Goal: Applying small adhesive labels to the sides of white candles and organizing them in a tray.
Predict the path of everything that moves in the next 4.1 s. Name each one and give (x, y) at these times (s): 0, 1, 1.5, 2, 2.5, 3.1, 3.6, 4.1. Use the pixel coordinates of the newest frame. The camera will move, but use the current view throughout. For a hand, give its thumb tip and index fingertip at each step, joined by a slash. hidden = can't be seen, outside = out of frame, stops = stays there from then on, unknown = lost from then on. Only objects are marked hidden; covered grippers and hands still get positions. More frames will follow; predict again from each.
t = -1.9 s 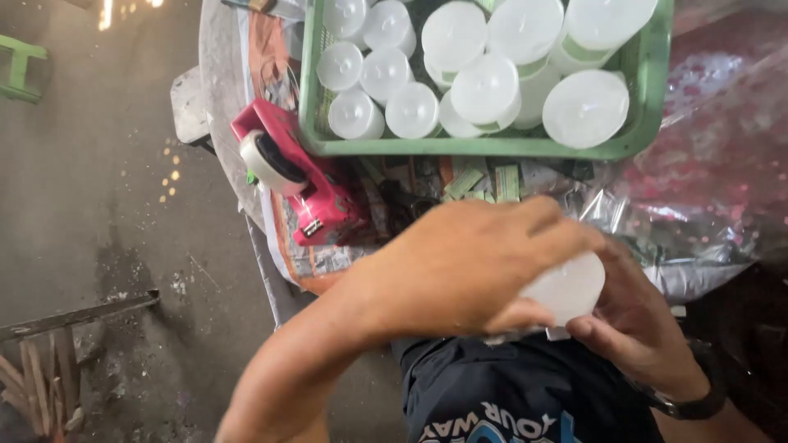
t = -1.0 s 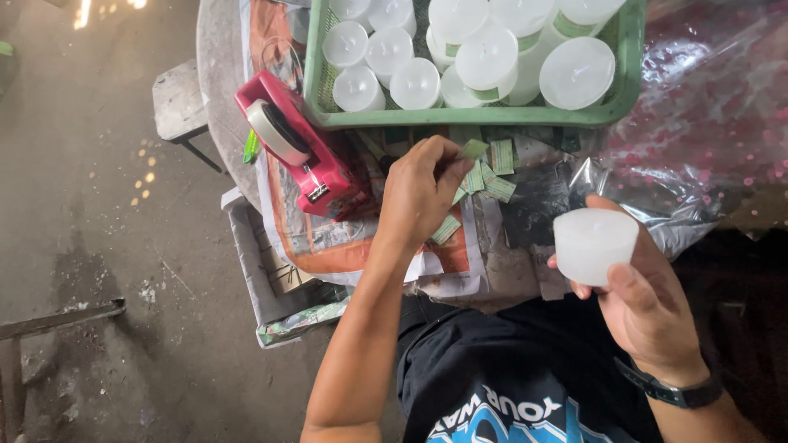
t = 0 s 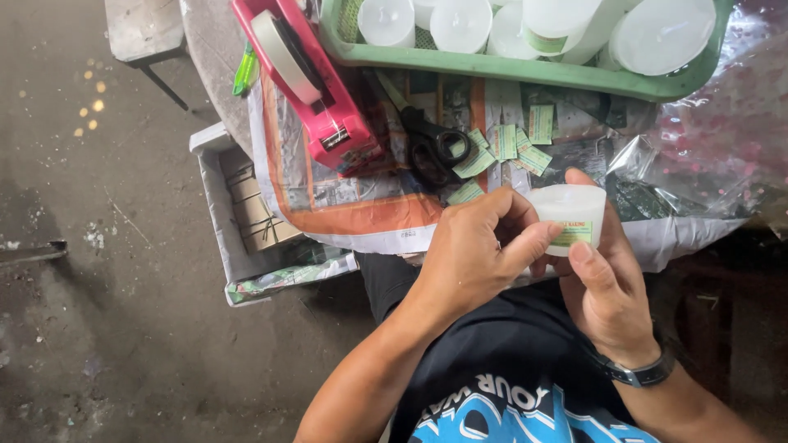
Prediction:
white candle: (568, 218) (581, 215) (584, 210) (555, 212) (551, 220) (545, 226) (566, 220) (553, 220)
small green label: (569, 233) (577, 233) (581, 227) (552, 227) (550, 238) (561, 232) (567, 236) (554, 236)
left hand: (554, 228)/(526, 239) (292, 132)/(291, 129) (335, 156)/(343, 160) (324, 197)/(330, 202) (525, 234)/(492, 230) (532, 260)/(500, 181) (320, 130)/(294, 131) (334, 158)/(344, 161)
right hand: (578, 244)/(574, 176) (586, 240)/(573, 177) (589, 233)/(577, 171) (559, 232)/(549, 173) (554, 244)/(554, 177) (580, 227)/(523, 210) (580, 244)/(553, 180) (563, 242)/(540, 178)

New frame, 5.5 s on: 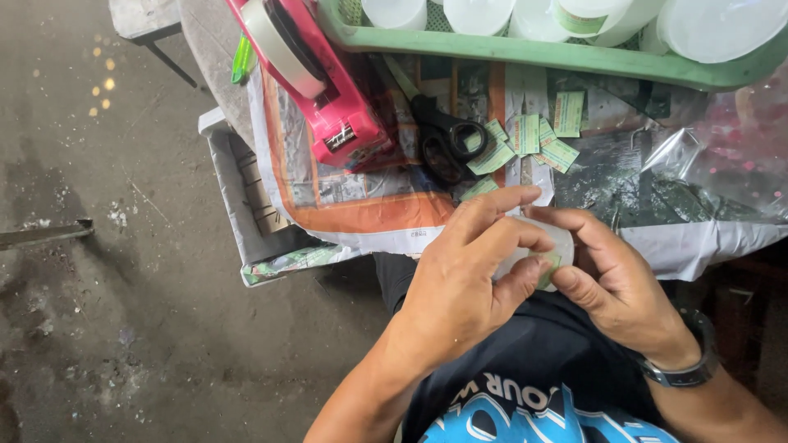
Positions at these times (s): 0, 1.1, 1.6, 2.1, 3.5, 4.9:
white candle: (539, 251) outside outside outside hidden hidden
white candle: hidden outside outside outside (604, 241) (583, 250)
small green label: (491, 155) (491, 155) (491, 155) (491, 155) (582, 264) (585, 272)
left hand: (541, 260)/(540, 249) outside outside (564, 68)/outside (548, 278)/(548, 259) (571, 279)/(541, 291)
right hand: (556, 271)/(538, 213) (618, 240)/(646, 153) (652, 223)/(666, 154) (699, 218)/(685, 151) (606, 270)/(610, 179) (594, 287)/(601, 186)

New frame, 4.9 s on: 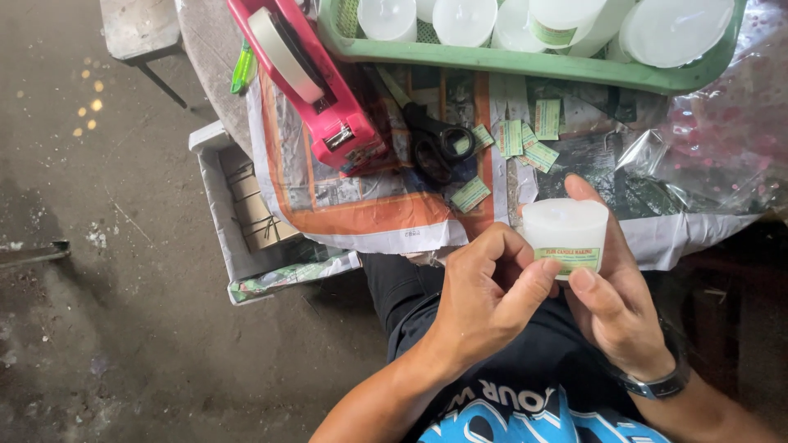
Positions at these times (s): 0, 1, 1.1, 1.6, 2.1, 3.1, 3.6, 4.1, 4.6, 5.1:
white candle: (564, 236) (617, 226) (611, 227) (601, 224) (567, 226) (567, 240) (558, 230) (567, 237) (553, 240) (521, 240)
small green label: (568, 260) (631, 244) (624, 242) (613, 238) (575, 244) (590, 250) (566, 248) (576, 252) (568, 257) (532, 255)
left hand: (555, 264)/(528, 278) (312, 176)/(304, 189) (302, 149)/(307, 152) (333, 162)/(345, 171) (341, 204)/(345, 213) (506, 254)/(463, 229) (560, 263)/(534, 157) (311, 134)/(323, 139) (349, 177)/(358, 181) (441, 242)/(453, 248)
right hand: (576, 274)/(577, 184) (636, 256)/(623, 168) (631, 255)/(616, 168) (619, 253)/(604, 167) (582, 249)/(565, 174) (606, 258)/(534, 196) (582, 261)/(563, 182) (584, 263)/(567, 176) (572, 262)/(551, 192) (540, 254)/(525, 208)

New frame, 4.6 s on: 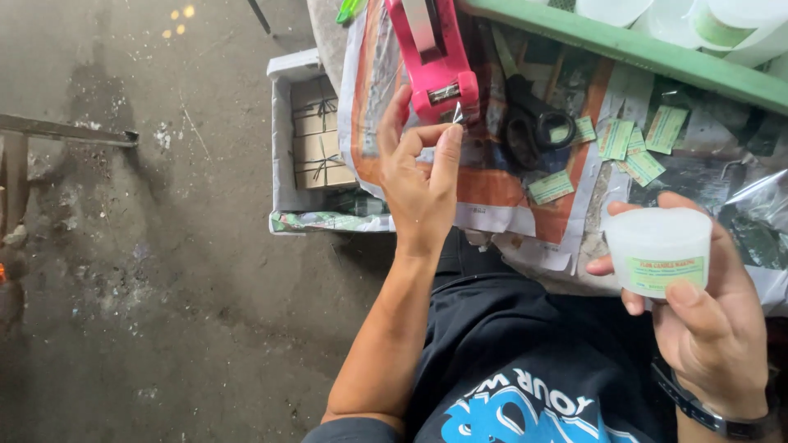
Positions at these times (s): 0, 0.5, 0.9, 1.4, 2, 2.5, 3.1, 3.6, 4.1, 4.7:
white candle: (659, 251) (612, 244) (633, 249) (627, 253) (641, 261) (718, 234) outside outside outside hidden
white candle: hidden hidden hidden hidden hidden outside outside outside outside (774, 261)
small green label: (666, 273) (618, 262) (634, 267) (630, 270) (631, 287) hidden hidden hidden hidden hidden
small green label: (616, 139) (616, 139) (616, 139) (616, 139) (616, 139) (616, 139) (616, 139) (616, 139) (616, 139) (646, 181)
left hand: (452, 129)/(457, 136) (546, 217)/(554, 228) (638, 246)/(654, 256) (641, 265)/(644, 245) (664, 234)/(652, 175) (768, 252)/(741, 193) outside outside outside (605, 146)/(607, 109)
right hand: (669, 279)/(665, 202) (631, 263)/(623, 212) (641, 269)/(630, 215) (638, 280)/(624, 219) (611, 302)/(662, 212) (681, 280)/(761, 238) (733, 261)/outside (729, 271)/outside outside (717, 293)/(776, 213)

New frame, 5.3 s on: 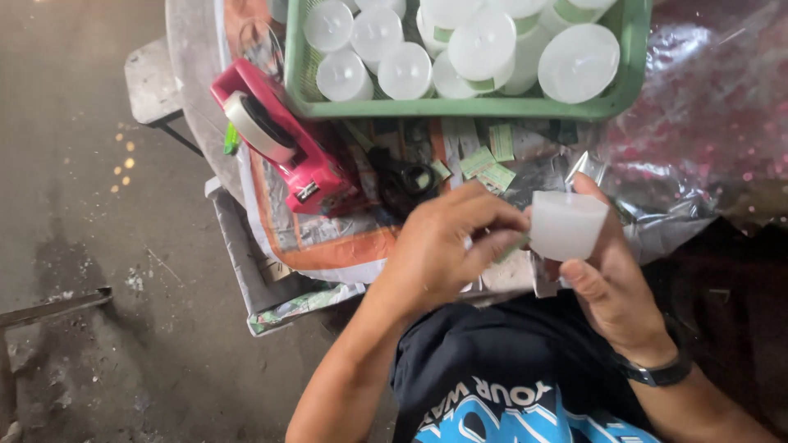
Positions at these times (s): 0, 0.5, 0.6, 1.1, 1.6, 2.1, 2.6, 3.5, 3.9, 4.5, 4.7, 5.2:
white candle: (566, 225) (539, 242) (522, 257) (514, 254) (507, 258) (528, 257) (524, 253) (485, 262) (488, 264) (484, 269) (493, 268) (495, 266)
small green label: (511, 246) (529, 268) (511, 272) (515, 279) (512, 277) (544, 269) (540, 262) (494, 278) (499, 281) (499, 286) (507, 284) (512, 288)
left hand: (514, 236)/(519, 225) (510, 280)/(499, 280) (496, 282)/(483, 291) (500, 280)/(473, 288) (499, 280)/(473, 288) (298, 206)/(291, 213) (297, 201)/(311, 208) (451, 301)/(432, 297) (476, 287)/(441, 280) (477, 289)/(448, 217) (334, 229)/(313, 204) (290, 203)/(303, 208)
right hand: (570, 263)/(579, 182) (541, 271)/(552, 193) (535, 286)/(534, 199) (525, 282)/(524, 203) (521, 284)/(516, 208) (543, 281)/(536, 202) (540, 275)/(528, 198) (495, 278)/(490, 215) (502, 287)/(495, 216) (507, 294)/(493, 230) (509, 300)/(502, 217) (512, 293)/(509, 228)

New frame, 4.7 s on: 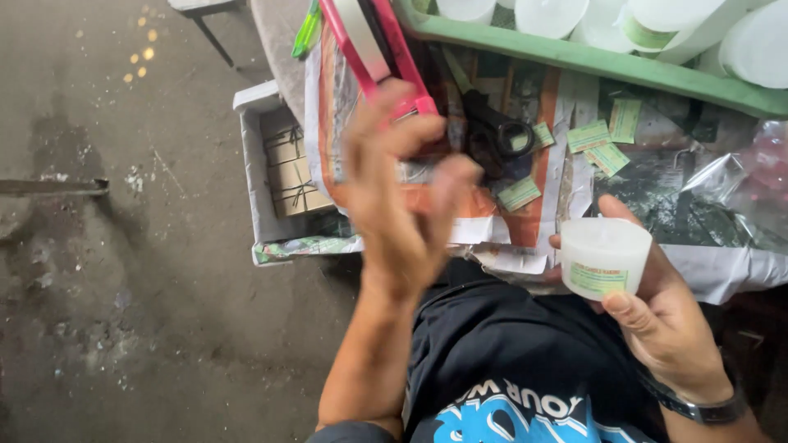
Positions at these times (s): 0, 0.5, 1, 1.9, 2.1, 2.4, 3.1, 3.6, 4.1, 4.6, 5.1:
white candle: (603, 257) (601, 255) (580, 253) (550, 266) (552, 266) (553, 266) (549, 294) (629, 99) outside outside hidden
small green label: (598, 278) (599, 284) (594, 278) (555, 284) (559, 282) (563, 281) hidden hidden hidden hidden hidden
left hand: (467, 166)/(441, 130) (392, 125)/(401, 137) (389, 160)/(390, 165) (547, 263)/(551, 267) (550, 262)/(550, 262) (565, 264)/(554, 267) (558, 272)/(559, 257) (638, 151)/(634, 23) outside outside outside
right hand: (609, 296)/(608, 205) (604, 289)/(613, 219) (604, 279)/(598, 220) (565, 282)/(549, 237) (569, 283)/(549, 238) (570, 286)/(551, 237) (548, 337)/(578, 260) (659, 297)/(698, 222) (675, 265)/(695, 218) (684, 252)/(701, 200) (699, 276)/(713, 232)

